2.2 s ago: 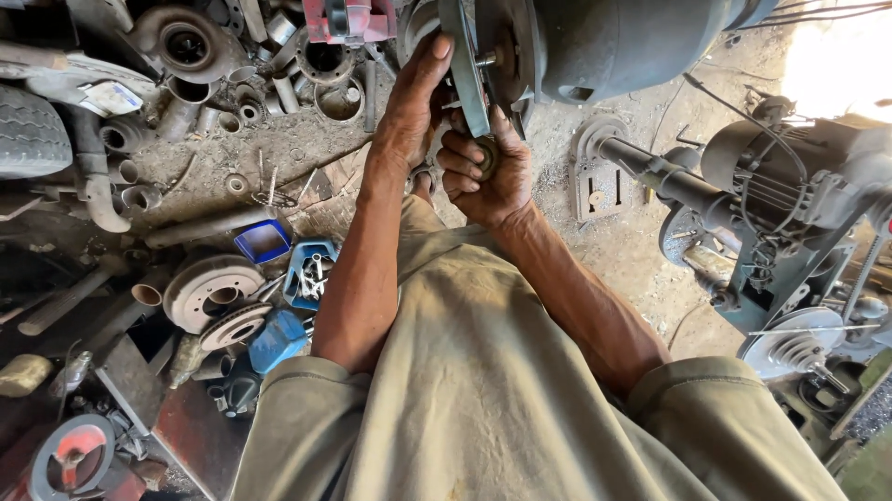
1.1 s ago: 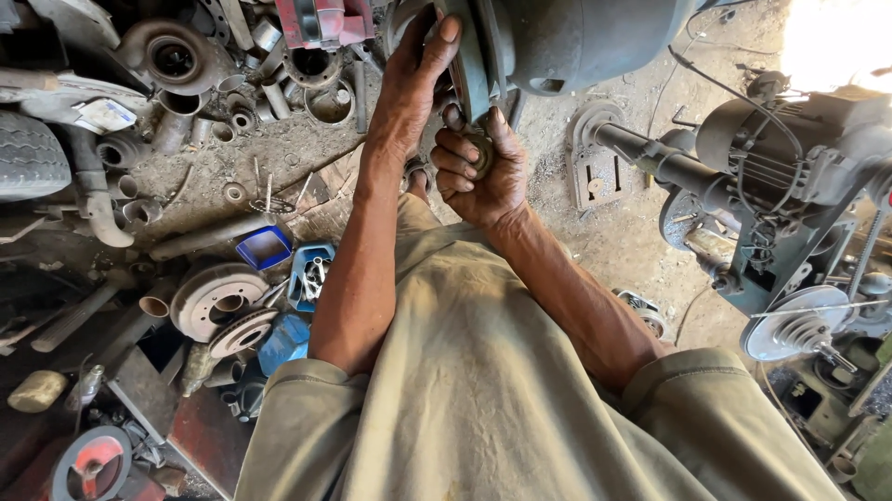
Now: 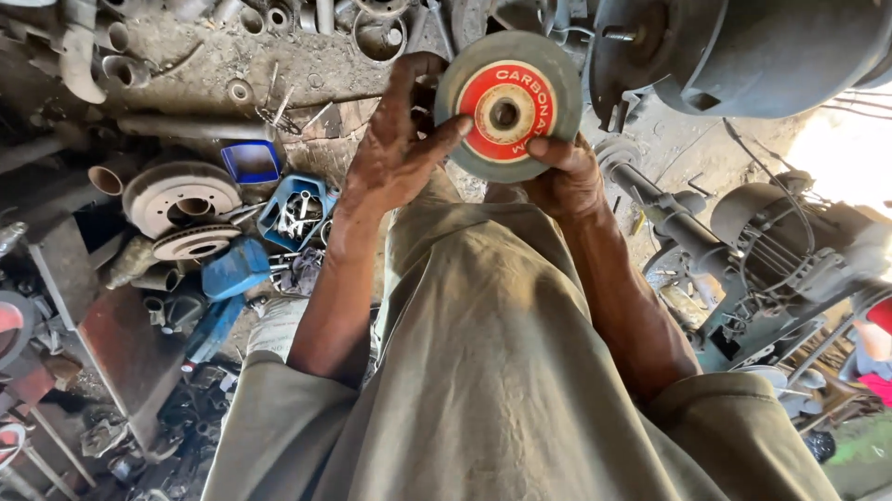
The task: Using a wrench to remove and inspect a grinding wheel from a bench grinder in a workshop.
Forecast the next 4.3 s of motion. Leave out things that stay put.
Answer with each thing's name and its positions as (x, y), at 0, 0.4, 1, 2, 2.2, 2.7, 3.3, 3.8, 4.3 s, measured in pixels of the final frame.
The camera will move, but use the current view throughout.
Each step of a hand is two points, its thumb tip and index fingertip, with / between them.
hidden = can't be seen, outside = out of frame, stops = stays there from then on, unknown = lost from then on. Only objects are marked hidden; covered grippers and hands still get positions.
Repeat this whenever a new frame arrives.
grey grinding wheel with red label: (506, 109) (493, 129) (518, 156) (503, 136) (505, 138) (513, 123) (503, 113) (542, 120) (509, 117)
left hand: (469, 116)/(440, 70) (478, 145)/(465, 88) (516, 188)/(490, 140) (494, 151)/(440, 105) (498, 152)/(444, 106) (496, 133)/(467, 81) (478, 147)/(460, 83) (520, 178)/(506, 95) (521, 175)/(477, 71)
right hand: (531, 146)/(513, 94) (527, 154)/(497, 108) (546, 180)/(511, 118) (498, 156)/(521, 162) (501, 157)/(525, 161) (513, 153)/(516, 124) (556, 138)/(573, 104) (558, 141)/(575, 117) (519, 126)/(543, 91)

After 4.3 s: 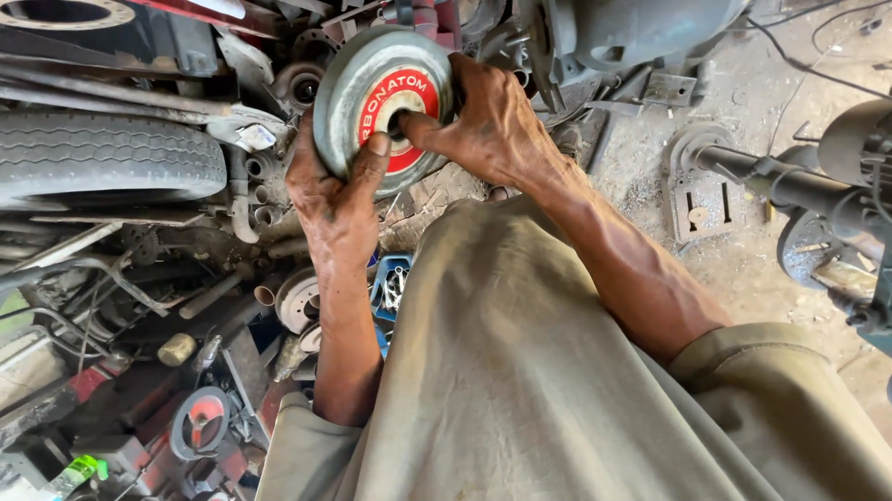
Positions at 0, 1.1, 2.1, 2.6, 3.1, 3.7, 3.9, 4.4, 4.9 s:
grey grinding wheel with red label: (387, 114) (418, 133) (430, 118) (455, 196) (471, 223) (464, 223) stops
left hand: (382, 143)/(342, 93) (355, 136)/(355, 101) (418, 109)/(397, 100) (450, 180)/(429, 172) (464, 206)/(446, 203) (453, 213)/(445, 204) stops
right hand: (409, 120)/(431, 92) (465, 174)/(444, 102) (425, 131)/(452, 95) (454, 200)/(470, 165) (469, 223)/(490, 184) (458, 232)/(488, 200) stops

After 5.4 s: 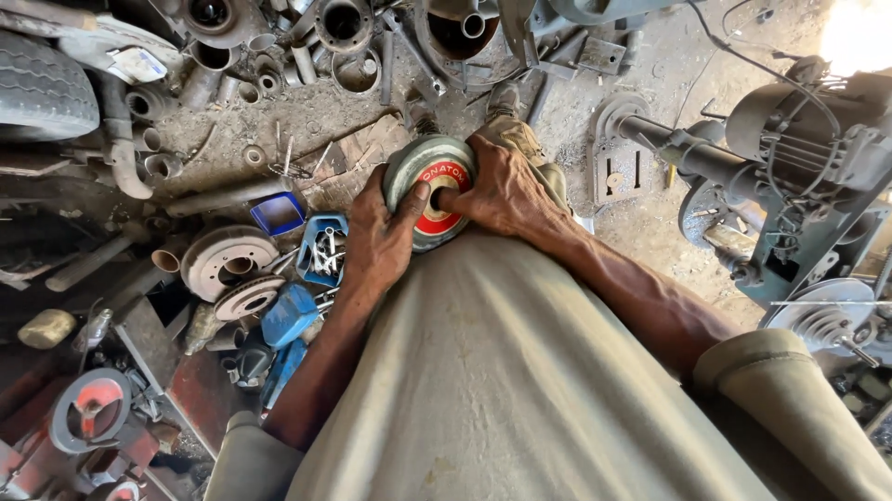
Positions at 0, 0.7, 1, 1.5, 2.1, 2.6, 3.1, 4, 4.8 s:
grey grinding wheel with red label: (433, 192) (436, 192) (435, 190) (434, 194) (434, 192) (455, 174) (542, 172) (572, 194) (556, 208)
small bushing ring: hidden hidden hidden hidden hidden hidden (463, 187) (438, 203) (478, 203)
left hand: (428, 182)/(414, 173) (427, 175)/(413, 172) (428, 174)/(411, 169) (429, 169)/(415, 166) (432, 175)/(418, 170) (389, 148)/(413, 151) (476, 214)/(434, 160) (433, 217)/(426, 197) (463, 225)/(452, 212)
right hand: (434, 193)/(455, 155) (424, 195)/(453, 154) (435, 190)/(458, 152) (432, 201)/(454, 159) (429, 196)/(454, 158) (441, 185)/(440, 144) (502, 173)/(480, 145) (530, 220)/(508, 197) (535, 217)/(516, 194)

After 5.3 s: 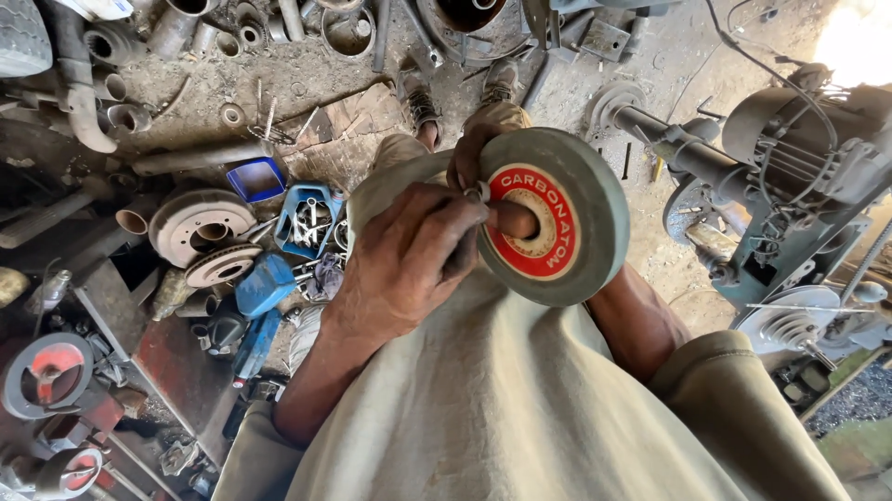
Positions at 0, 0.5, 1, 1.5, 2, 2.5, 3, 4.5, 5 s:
grey grinding wheel with red label: (546, 217) (530, 235) (570, 199) (596, 186) (586, 126) (613, 160) (620, 163) (610, 174) (610, 174)
small bushing ring: (475, 193) (467, 204) (500, 181) (525, 178) (478, 43) outside outside hidden hidden
left hand: (477, 226)/(480, 207) (453, 229)/(462, 198) (477, 217)/(473, 213) (509, 206)/(500, 178) (472, 68)/(475, 67) outside outside outside outside
right hand: (505, 220)/(484, 176) (491, 235)/(478, 186) (515, 193)/(499, 176) (543, 190)/(508, 164) (532, 117)/(508, 102) (631, 147)/(611, 136) (658, 161)/(638, 152) (639, 173)/(630, 173) (627, 175)/(621, 178)

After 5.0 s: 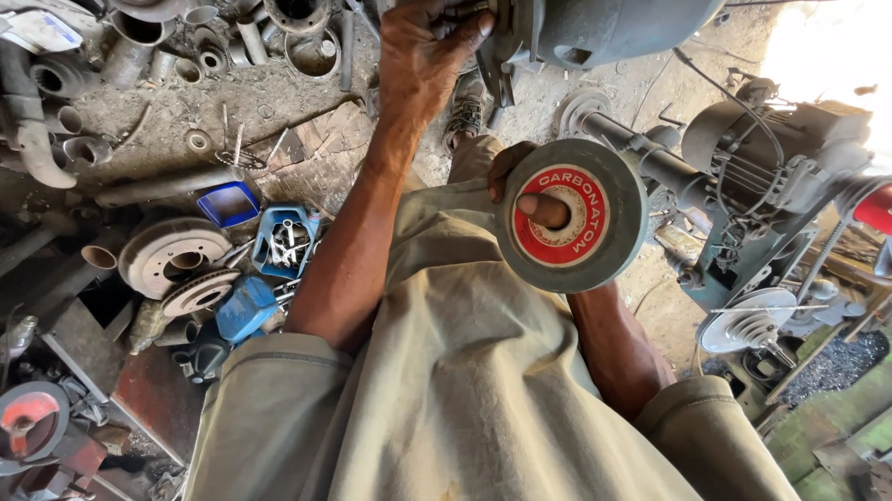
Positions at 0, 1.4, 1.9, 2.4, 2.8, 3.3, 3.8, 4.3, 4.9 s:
grey grinding wheel with red label: (569, 216) (429, 140) (408, 60) (467, 28) (472, 37) (488, 42) (487, 43) (488, 46) (493, 46)
round metal flange washer: hidden hidden hidden (467, 108) (475, 110) (492, 147) (492, 149) (492, 152) (489, 157)
left hand: (491, 20)/(477, 9) (402, 166)/(399, 130) (392, 50)/(384, 42) outside outside outside/(480, 11) outside (470, 4)/outside outside
right hand: (584, 219)/(580, 218) (460, 146)/(462, 141) (450, 82)/(433, 90) (484, 70)/(454, 63) (493, 72)/(455, 67) (517, 113)/(457, 97) (518, 115)/(460, 103) (503, 129)/(455, 106) (509, 130)/(454, 108)

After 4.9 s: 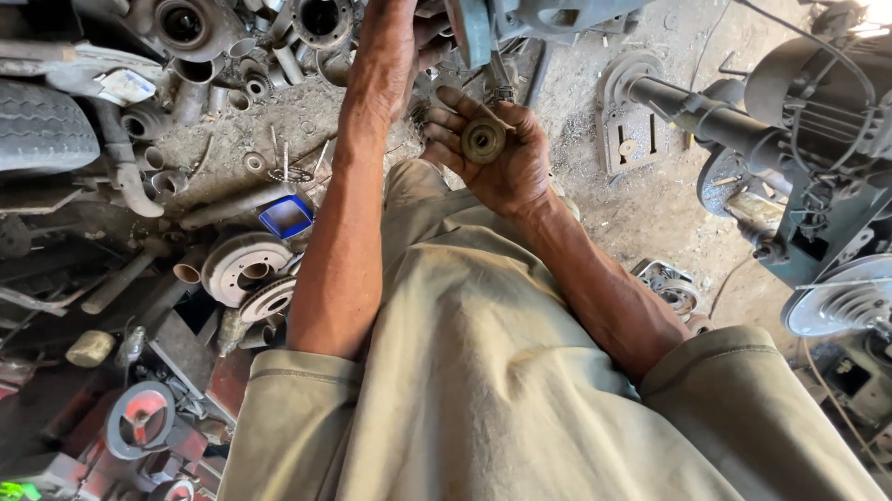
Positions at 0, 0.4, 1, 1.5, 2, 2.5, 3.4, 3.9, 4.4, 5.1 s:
grey grinding wheel with red label: (471, 22) (461, 5) stops
small metal nut: hidden hidden hidden hidden (458, 121) (457, 112) (429, 10) hidden hidden hidden
left hand: outside (479, 171)/(462, 108) (447, 11)/outside (443, 18)/(428, 15) (441, 3)/outside (453, 126)/(453, 105) (438, 5)/outside outside outside outside
right hand: (498, 109)/(441, 95) (484, 100)/(422, 94) (467, 127)/(438, 124) (465, 131)/(450, 106) (457, 126)/(457, 110) (464, 116)/(467, 126) outside outside outside outside

